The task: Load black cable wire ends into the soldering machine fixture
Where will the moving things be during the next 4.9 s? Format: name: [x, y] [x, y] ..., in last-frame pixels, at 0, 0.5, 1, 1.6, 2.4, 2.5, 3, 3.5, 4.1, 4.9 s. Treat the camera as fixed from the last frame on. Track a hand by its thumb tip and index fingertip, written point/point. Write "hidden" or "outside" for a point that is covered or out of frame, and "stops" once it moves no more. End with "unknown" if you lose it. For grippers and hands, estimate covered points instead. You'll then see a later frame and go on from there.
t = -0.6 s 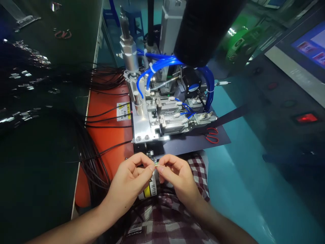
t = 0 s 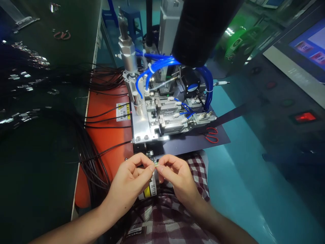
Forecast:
black cable with colored wire ends: [154, 166] [154, 166] [155, 166] [155, 170] [150, 153] stops
left hand: [157, 164]/[152, 173] [155, 164]/[152, 172] [158, 165]/[153, 173] [156, 166]/[153, 174] [141, 161]/[149, 156] [141, 161]/[150, 156] [140, 162]/[150, 155] [142, 161]/[150, 154] [142, 161]/[149, 155] [129, 166]/[147, 159]
right hand: [156, 167]/[160, 170] [157, 166]/[160, 172] [158, 164]/[160, 170] [159, 170]/[160, 178] [154, 151]/[156, 156] stops

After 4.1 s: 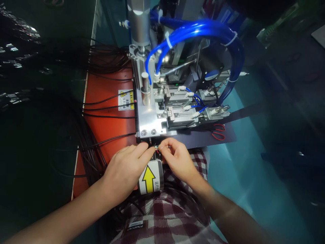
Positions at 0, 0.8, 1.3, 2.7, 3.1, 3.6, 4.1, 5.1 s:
left hand: [145, 156]/[154, 150] [131, 161]/[150, 154] [141, 155]/[150, 152] stops

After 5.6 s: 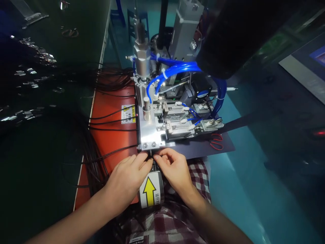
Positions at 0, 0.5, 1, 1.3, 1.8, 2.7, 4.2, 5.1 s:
left hand: [144, 166]/[151, 162] [144, 165]/[151, 162] [144, 167]/[150, 163] [144, 166]/[151, 163] [143, 166]/[151, 162] [143, 166]/[152, 161] [133, 178]/[151, 162] [141, 172]/[152, 161]
right hand: [155, 155]/[157, 159] [160, 155]/[159, 160] [161, 156]/[161, 161] [160, 155]/[160, 160] [161, 155]/[159, 159] [165, 156]/[162, 158] [159, 153]/[160, 161] [158, 152]/[160, 160]

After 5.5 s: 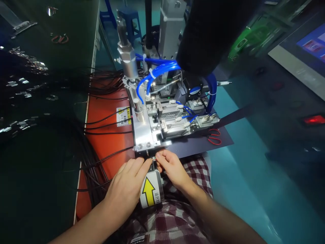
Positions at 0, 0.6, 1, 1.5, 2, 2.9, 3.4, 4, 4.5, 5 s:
black cable with colored wire ends: [152, 159] [153, 159] [135, 166] [136, 166] [134, 165] [115, 149] stops
black cable with colored wire ends: hidden hidden hidden hidden hidden [121, 221] [143, 185] [158, 177] [155, 175] [154, 177]
left hand: [141, 174]/[151, 161] [141, 172]/[152, 160] [119, 195]/[129, 170] [118, 189]/[128, 168] [116, 190]/[128, 168] [103, 218]/[116, 223] [119, 195]/[122, 190] [162, 177]/[167, 171] [158, 176]/[162, 171] [155, 172]/[153, 177]
right hand: [155, 152]/[158, 161] [156, 153]/[158, 160] [155, 155]/[157, 161] [164, 151]/[160, 159] [176, 157]/[173, 164] [180, 160]/[178, 168] [162, 192]/[161, 188] [168, 182]/[164, 181] [160, 176]/[162, 180] [156, 180]/[157, 187]

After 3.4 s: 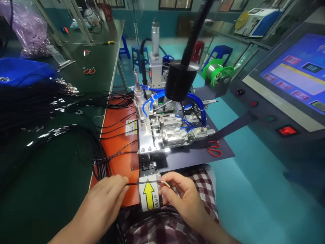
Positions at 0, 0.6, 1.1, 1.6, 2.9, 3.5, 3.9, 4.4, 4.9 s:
black cable with colored wire ends: [145, 182] [157, 175] [154, 173] [154, 176] [153, 176] [155, 178] stops
left hand: [125, 189]/[128, 186] [160, 174]/[165, 171] [156, 172]/[161, 171] [154, 170]/[153, 176] [154, 173]/[154, 180] [157, 178]/[155, 183] [158, 180]/[157, 183] [156, 176]/[154, 182] [156, 179]/[154, 180]
right hand: [160, 188]/[159, 185] [165, 180]/[163, 180] [159, 174]/[160, 179] [155, 179]/[156, 185] [156, 174]/[158, 177] [159, 173]/[161, 180] [162, 172]/[165, 178] [158, 174]/[158, 177] [158, 174]/[159, 180]

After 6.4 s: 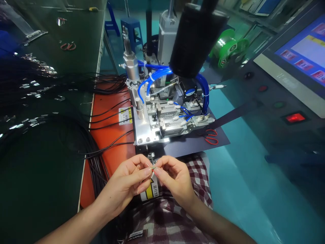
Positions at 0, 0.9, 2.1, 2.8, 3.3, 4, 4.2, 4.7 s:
black cable with colored wire ends: [152, 169] [154, 174] [154, 169] [154, 169] [156, 174] [158, 180] [157, 179] [155, 172]
left hand: [154, 167]/[150, 172] [157, 173]/[154, 176] [155, 168]/[152, 173] [154, 168]/[151, 173] [158, 172]/[155, 176] [162, 181]/[156, 184] [161, 179]/[156, 183] [156, 171]/[153, 174]
right hand: [154, 168]/[155, 170] [158, 169]/[158, 173] [155, 169]/[156, 170] [155, 169]/[156, 169] [158, 169]/[160, 173] [160, 172]/[161, 178] [158, 172]/[161, 179] [157, 172]/[159, 173]

